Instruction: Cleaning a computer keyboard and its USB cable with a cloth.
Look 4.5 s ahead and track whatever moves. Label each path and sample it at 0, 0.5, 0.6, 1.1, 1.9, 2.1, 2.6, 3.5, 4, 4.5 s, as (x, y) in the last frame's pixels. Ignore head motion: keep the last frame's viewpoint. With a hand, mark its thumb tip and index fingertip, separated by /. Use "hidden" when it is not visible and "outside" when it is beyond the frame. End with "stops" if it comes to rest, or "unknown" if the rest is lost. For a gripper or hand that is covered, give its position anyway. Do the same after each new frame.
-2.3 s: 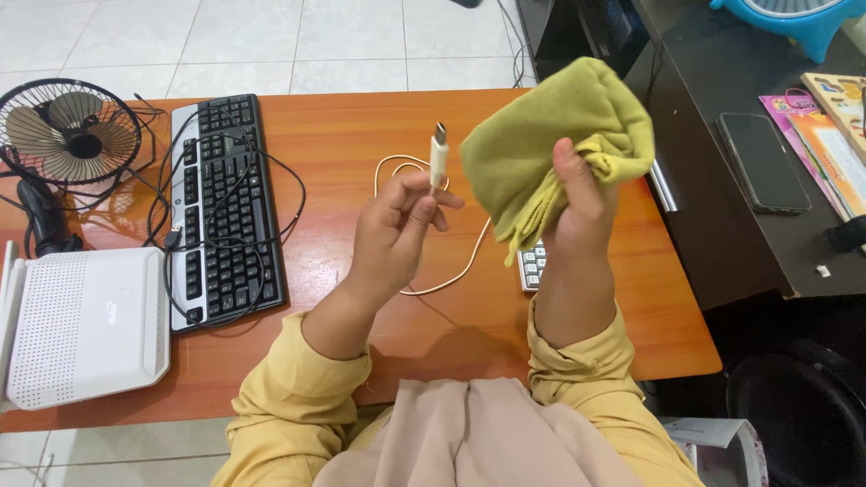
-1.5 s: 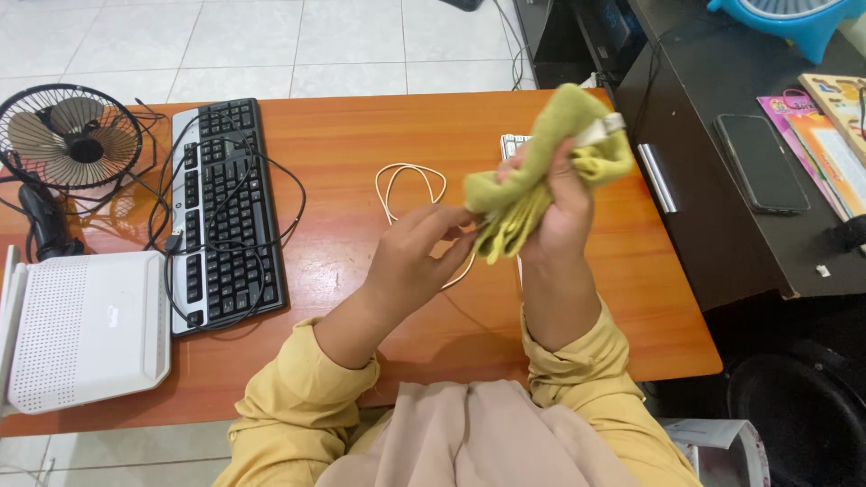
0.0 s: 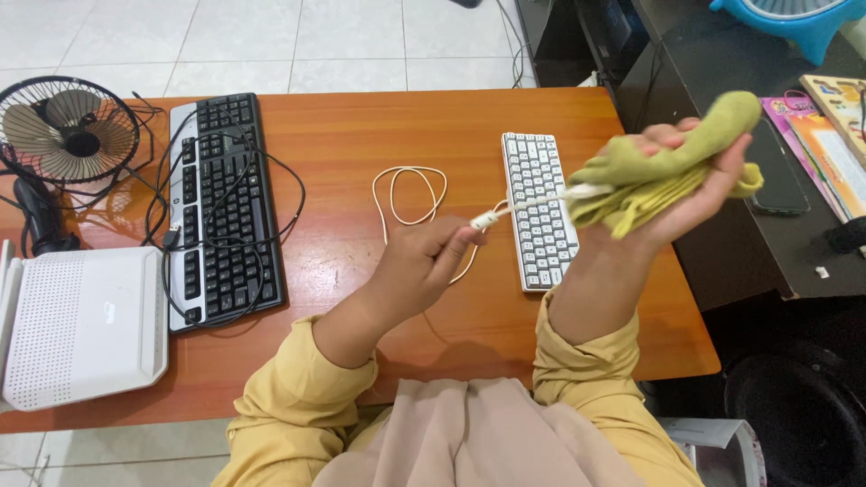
yellow-green cloth: (663, 165) (530, 142) (469, 206) (481, 198) (571, 192) (552, 183) (534, 174) (491, 199) (537, 178) (537, 225)
white USB cable: (480, 222) (412, 176) (409, 178) (423, 170) (467, 236) (448, 218) (431, 215) (437, 192) (468, 216) (469, 251)
left hand: (472, 233)/(477, 242) (419, 190)/(439, 192) (424, 193)/(440, 191) (431, 192)/(461, 180) (458, 246)/(455, 243) (436, 227)/(431, 222) (412, 226)/(410, 220) (438, 212)/(452, 221) (459, 232)/(465, 243) (476, 263)/(459, 242)
right hand: (745, 146)/(694, 138) (551, 153)/(546, 140) (480, 218)/(475, 200) (477, 178)/(472, 139) (675, 146)/(590, 149) (661, 132)/(587, 127) (625, 113)/(555, 114) (496, 161)/(478, 128) (606, 109)/(553, 86) (637, 140)/(572, 180)

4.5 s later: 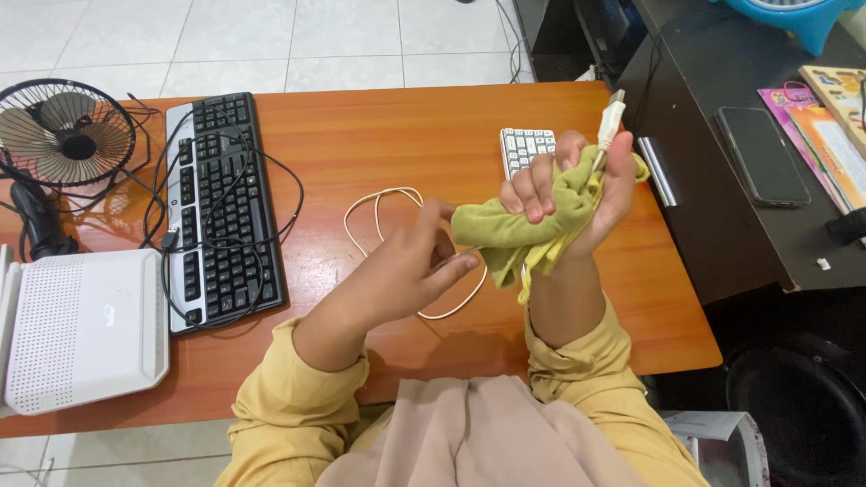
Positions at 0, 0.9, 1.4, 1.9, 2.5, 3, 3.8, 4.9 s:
yellow-green cloth: (534, 223) (501, 213) (512, 222) (508, 219) (522, 207) (511, 204) (486, 203) (503, 191)
white USB cable: (467, 250) (464, 240) (469, 246) (463, 248) (484, 228) (477, 225) (451, 203) (456, 205)
left hand: (474, 262)/(457, 241) (475, 234)/(473, 223) (474, 245)/(438, 242) (472, 251)/(445, 253) (472, 241)/(442, 246) (477, 246)/(458, 236) (445, 208)/(427, 207) (453, 216)/(438, 201)
right hand: (634, 138)/(569, 178) (577, 168)/(528, 166) (601, 222)/(533, 195) (490, 227)/(530, 193) (607, 145)/(557, 140) (590, 158)/(533, 139) (488, 235)/(469, 144) (472, 205)/(489, 165)

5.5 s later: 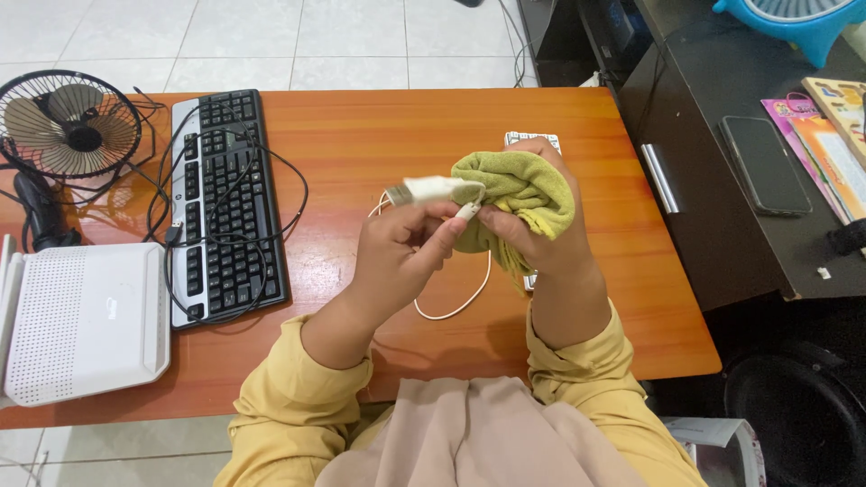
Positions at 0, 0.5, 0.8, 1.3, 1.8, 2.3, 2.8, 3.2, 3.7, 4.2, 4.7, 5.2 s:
left hand: (459, 226)/(460, 214) (454, 223)/(469, 222) (458, 218)/(464, 217) (469, 226)/(457, 214) (468, 229)/(463, 221) (471, 228)/(462, 219) (467, 224)/(460, 216) (461, 231)/(473, 235) (473, 234)/(467, 218) (465, 227)/(457, 211) (447, 212)/(458, 203) (460, 221)/(460, 209)
right hand: (485, 211)/(498, 164) (483, 211)/(495, 169) (483, 210)/(495, 165) (491, 210)/(498, 172) (493, 211)/(498, 169) (494, 210)/(499, 169) (490, 206)/(497, 172) (497, 215)/(497, 166) (490, 188)/(508, 154) (497, 194)/(508, 155) (489, 206)/(511, 159) (479, 210)/(508, 163)

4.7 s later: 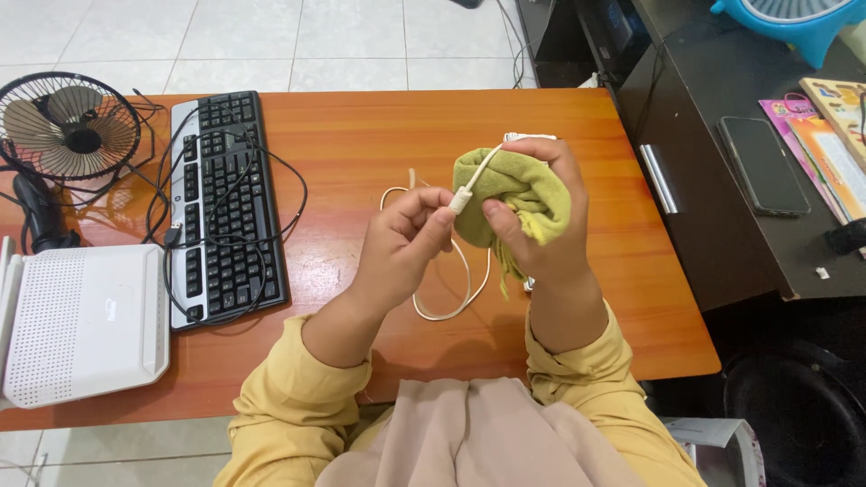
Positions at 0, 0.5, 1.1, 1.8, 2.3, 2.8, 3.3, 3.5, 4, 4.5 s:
yellow-green cloth: (511, 195) (512, 206) (513, 217) (512, 217) (512, 217) (509, 219) (512, 221) (508, 220) (514, 215) (503, 227)
white USB cable: (460, 200) (466, 210) (470, 219) (470, 219) (470, 217) (467, 218) (470, 220) (467, 218) (467, 217) (472, 201)
left hand: (446, 212)/(457, 203) (460, 221)/(460, 209) (462, 230)/(457, 207) (462, 232)/(458, 203) (462, 231)/(458, 203) (461, 232)/(457, 204) (464, 233)/(463, 204) (463, 232)/(459, 203) (461, 234)/(466, 219) (462, 212)/(456, 198)
right hand: (489, 206)/(511, 159) (479, 210)/(508, 163) (479, 214)/(505, 173) (482, 214)/(504, 177) (482, 210)/(504, 176) (479, 213)/(501, 180) (480, 216)/(502, 179) (477, 212)/(496, 180) (504, 216)/(502, 172) (557, 146)/(503, 140)

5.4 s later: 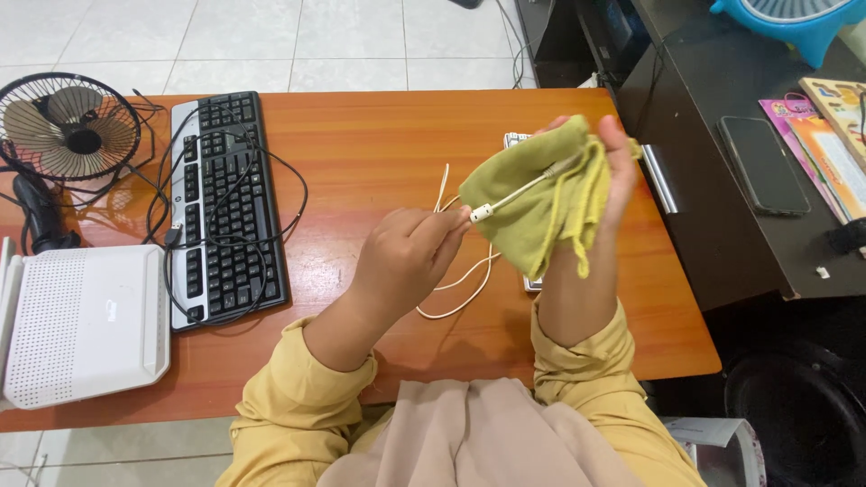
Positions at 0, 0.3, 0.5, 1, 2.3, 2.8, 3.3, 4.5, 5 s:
yellow-green cloth: (544, 196) (589, 191) (589, 199) (567, 213) (430, 234) (522, 165) (571, 156) (540, 180) (574, 157)
white USB cable: (480, 214) (476, 212) (474, 211) (493, 246) (389, 190) (331, 186) (370, 210) (361, 185) (304, 188)
left hand: (466, 226)/(462, 216) (461, 222)/(455, 215) (459, 221)/(453, 214) (500, 258)/(489, 241) (359, 185)/(364, 181) (20, 288)/(26, 270) outside/(43, 294) (211, 186)/(180, 228) (19, 256)/(30, 276)
right hand: (609, 118)/(567, 127) (680, 117)/(638, 128) (679, 126)/(642, 151) (668, 130)/(623, 156) (402, 269)/(398, 195) (480, 188)/(501, 128) (521, 172)/(554, 120) (484, 195)/(523, 135) (529, 154)/(567, 112)

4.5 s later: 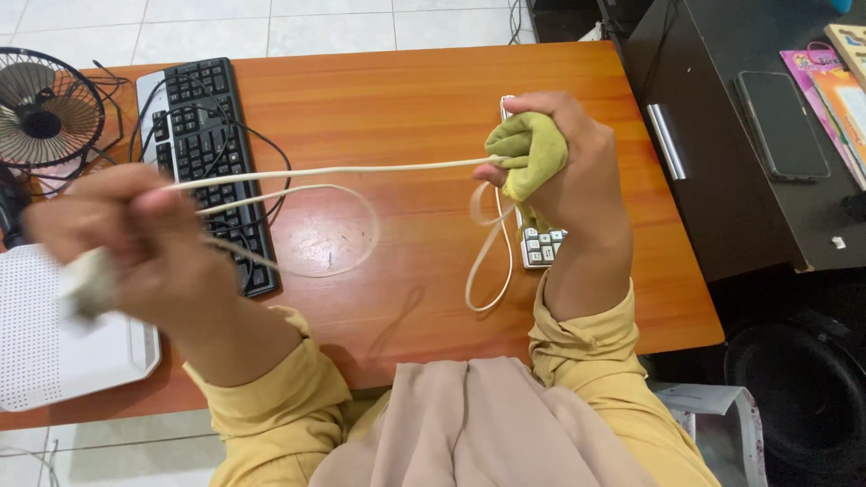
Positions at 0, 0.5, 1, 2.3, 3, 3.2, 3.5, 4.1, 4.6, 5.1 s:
yellow-green cloth: (530, 156) (569, 127) (653, 95) (554, 164) (532, 314) (585, 256) (645, 221) (655, 211) (665, 205) (677, 207)
white USB cable: (332, 170) (284, 168) (307, 193) (375, 219) (478, 119) (548, 78) (537, 161) (559, 162) (579, 138) (607, 117)
small white keyboard: (536, 203) (536, 203) (536, 203) (536, 203) (536, 203) (536, 203) (536, 203) (553, 121) (584, 98) (612, 75)
left hand: (154, 183)/(127, 231) outside outside (356, 145)/(347, 164) (495, 3)/(455, 51) outside/(503, 33) (564, 148)/(526, 154) (558, 187)/(543, 159) (587, 149)/(576, 134) (616, 115)/(605, 108)
right hand: (470, 174)/(510, 105) (519, 124)/(561, 74) (612, 86)/(663, 47) (534, 170)/(549, 81) (513, 326)/(490, 304) (586, 239)/(572, 216) (656, 198)/(660, 180) (670, 191)/(677, 175) (685, 184)/(693, 170) (712, 187)/(714, 174)

